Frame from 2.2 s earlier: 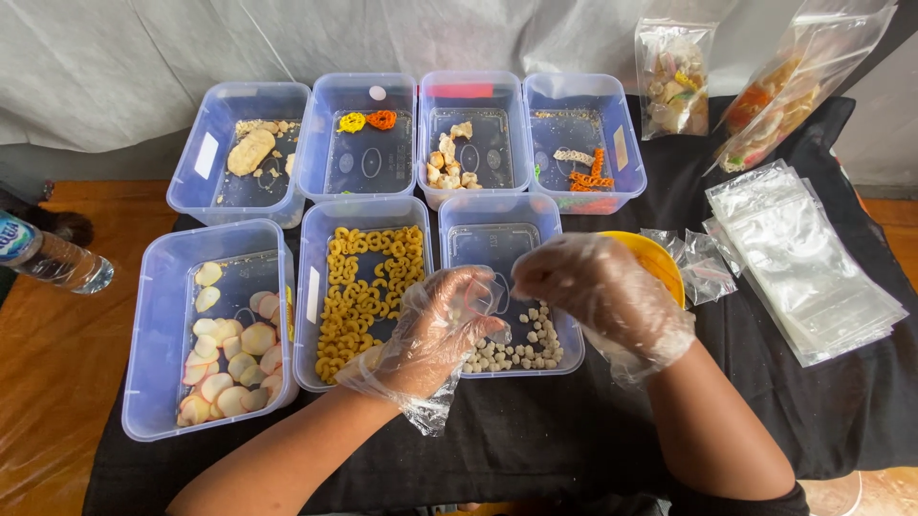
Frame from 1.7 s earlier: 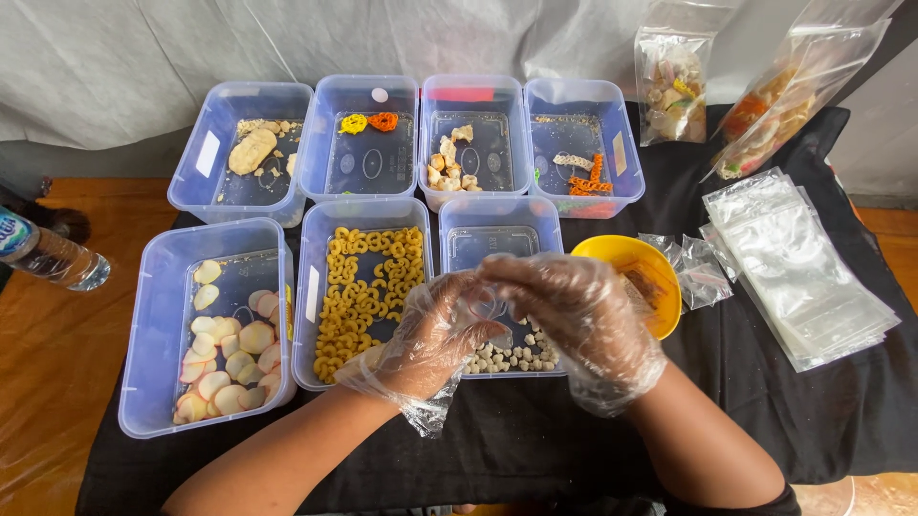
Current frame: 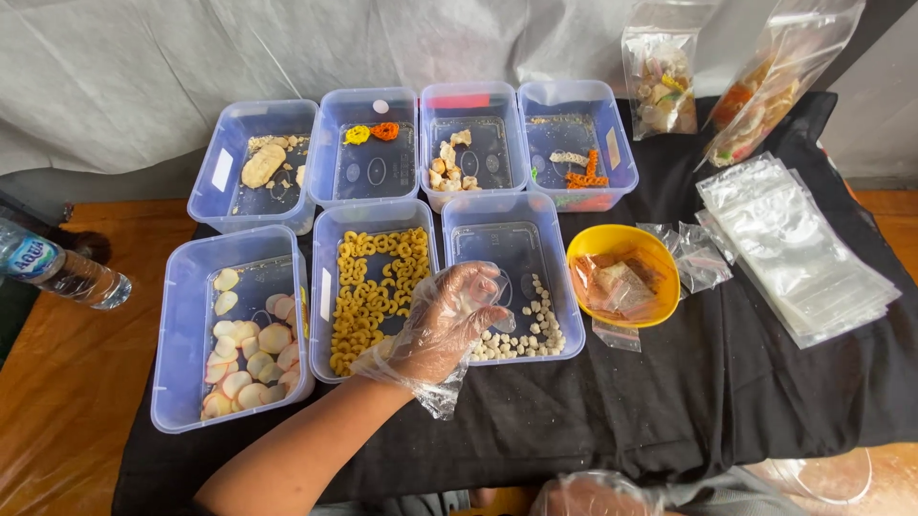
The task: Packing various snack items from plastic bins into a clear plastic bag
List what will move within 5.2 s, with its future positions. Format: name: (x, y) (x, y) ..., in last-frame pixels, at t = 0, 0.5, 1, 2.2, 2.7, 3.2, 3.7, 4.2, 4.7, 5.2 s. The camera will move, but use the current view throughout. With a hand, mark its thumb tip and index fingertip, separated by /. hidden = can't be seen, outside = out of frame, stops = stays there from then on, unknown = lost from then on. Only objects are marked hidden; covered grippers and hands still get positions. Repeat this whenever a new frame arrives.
left hand: (504, 311)/(496, 278) (500, 310)/(487, 274) (506, 304)/(487, 269) (507, 306)/(489, 272) (509, 303)/(490, 276) (506, 303)/(492, 276) (513, 305)/(495, 282) (481, 281)/(485, 280) stops

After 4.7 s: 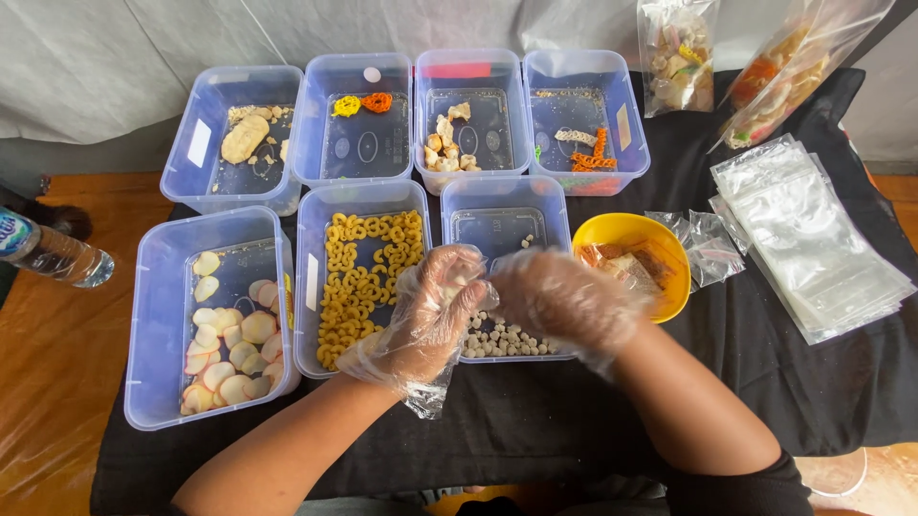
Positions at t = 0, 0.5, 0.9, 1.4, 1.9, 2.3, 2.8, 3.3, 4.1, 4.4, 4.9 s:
left hand: (489, 280)/(482, 259) (486, 276)/(482, 264) (474, 264)/(474, 250) (492, 276)/(483, 260) (486, 280)/(484, 266) (475, 283)/(471, 253) (495, 297)/(486, 272) (470, 273)/(471, 260) (481, 279)/(480, 280) (483, 280)/(480, 276) (483, 282)/(472, 256)
right hand: (483, 301)/(505, 306) (506, 255)/(489, 244) (475, 317)/(475, 323) (490, 283)/(499, 299) (494, 261)/(496, 263) (512, 311)/(516, 310) (491, 273)/(484, 264) (490, 321)/(488, 318) (512, 242)/(498, 247) (539, 310)/(541, 312) (504, 313)/(514, 320)

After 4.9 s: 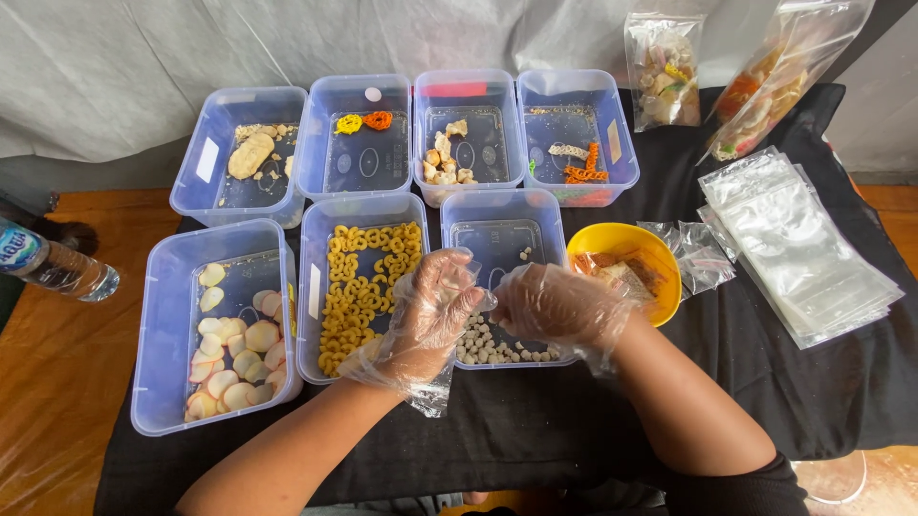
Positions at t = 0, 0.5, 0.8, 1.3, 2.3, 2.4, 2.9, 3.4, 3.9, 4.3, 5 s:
left hand: (478, 287)/(467, 263) (499, 298)/(483, 271) (473, 267)/(479, 279) (479, 287)/(472, 266) (483, 280)/(485, 276) (481, 284)/(482, 276) (497, 303)/(485, 277) (493, 292)/(497, 291) (491, 295)/(482, 275) (494, 298)/(481, 271) (498, 303)/(484, 266)
right hand: (500, 320)/(510, 327) (492, 274)/(481, 263) (498, 258)/(474, 261) (496, 315)/(500, 315) (524, 283)/(509, 286) (534, 291)/(528, 295) (494, 259)/(496, 260) (507, 318)/(511, 326) (540, 312)/(535, 318) (506, 323)/(496, 319) (483, 291)/(483, 289)

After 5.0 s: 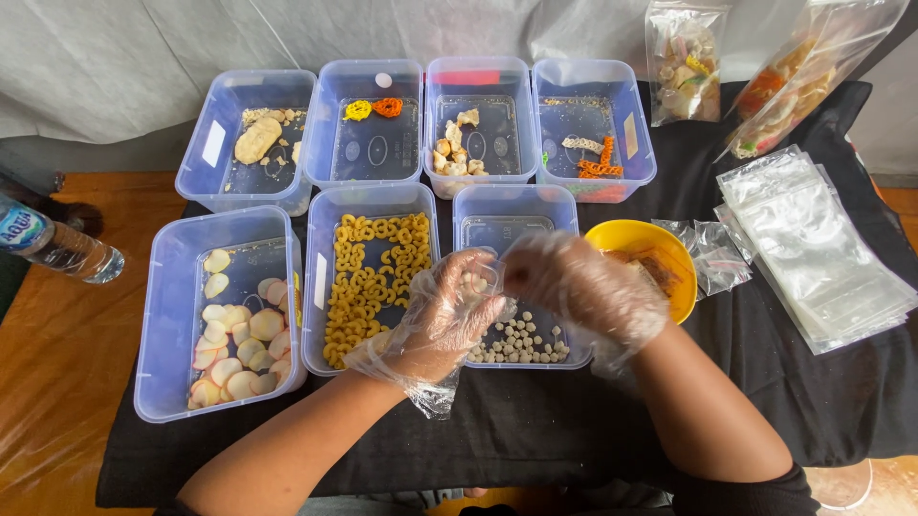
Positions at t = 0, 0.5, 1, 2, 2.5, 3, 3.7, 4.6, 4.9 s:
left hand: (508, 298)/(495, 259) (495, 268)/(495, 266) (493, 278)/(494, 269) (518, 304)/(503, 275) (502, 291)/(501, 293) (505, 289)/(500, 282) (496, 288)/(491, 261) (506, 292)/(495, 262) (494, 281)/(492, 275)
right hand: (492, 286)/(493, 284) (512, 266)/(501, 276) (508, 311)/(503, 317) (511, 274)/(502, 253) (541, 305)/(539, 302) (521, 331)/(522, 328) (513, 365)/(508, 325) (506, 277)/(505, 258) (510, 272)/(504, 271)

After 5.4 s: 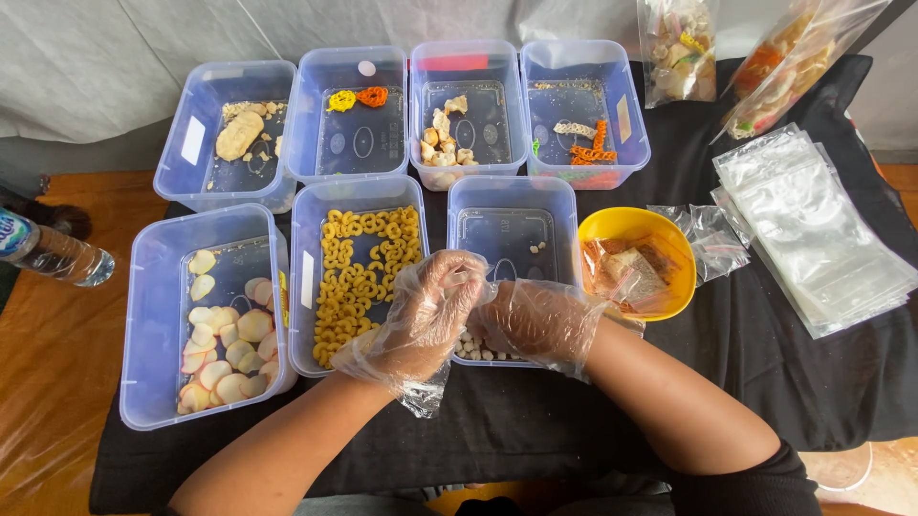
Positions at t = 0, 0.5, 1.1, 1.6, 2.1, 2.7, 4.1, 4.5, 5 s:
left hand: (485, 274)/(485, 262) (489, 289)/(473, 261) (470, 266)/(468, 259) (477, 277)/(465, 249) (493, 288)/(479, 262) (463, 267)/(465, 260) (486, 299)/(479, 244) (493, 299)/(484, 241) (505, 295)/(497, 250)
right hand: (482, 340)/(490, 328) (491, 260)/(488, 251) (486, 295)/(482, 304) (485, 306)/(492, 323) (478, 255)/(472, 247) (505, 276)/(497, 264) (497, 274)/(496, 274) (497, 274)/(491, 271) (490, 272)/(484, 272)

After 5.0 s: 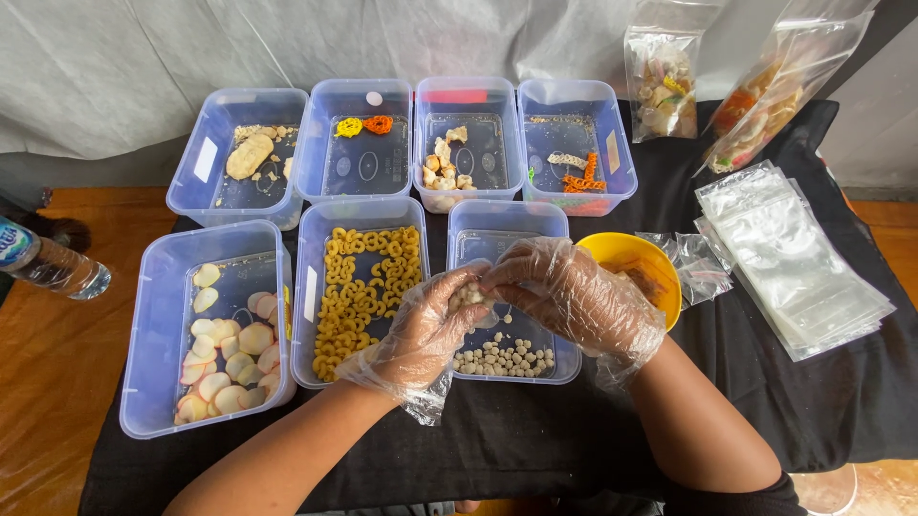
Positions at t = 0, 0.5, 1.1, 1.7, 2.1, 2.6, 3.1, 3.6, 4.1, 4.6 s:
small clear plastic bag: (472, 290) (455, 280) (457, 278) (459, 279) (458, 280) (471, 292) (464, 288) (469, 290) (467, 290) (468, 297)
left hand: (502, 311)/(495, 269) (472, 289)/(472, 264) (472, 286)/(467, 256) (469, 286)/(468, 250) (473, 286)/(471, 254) (486, 302)/(482, 259) (487, 306)/(483, 263) (469, 292)/(477, 265) (477, 286)/(481, 260) (469, 283)/(485, 267)
right hand: (490, 287)/(485, 287) (518, 327)/(516, 324) (483, 360)/(489, 337) (460, 366)/(467, 354) (463, 354)/(469, 355) (498, 265)/(498, 256) (496, 296)/(484, 286) (484, 285)/(485, 275) (485, 285)/(475, 279) (481, 293)/(476, 291)

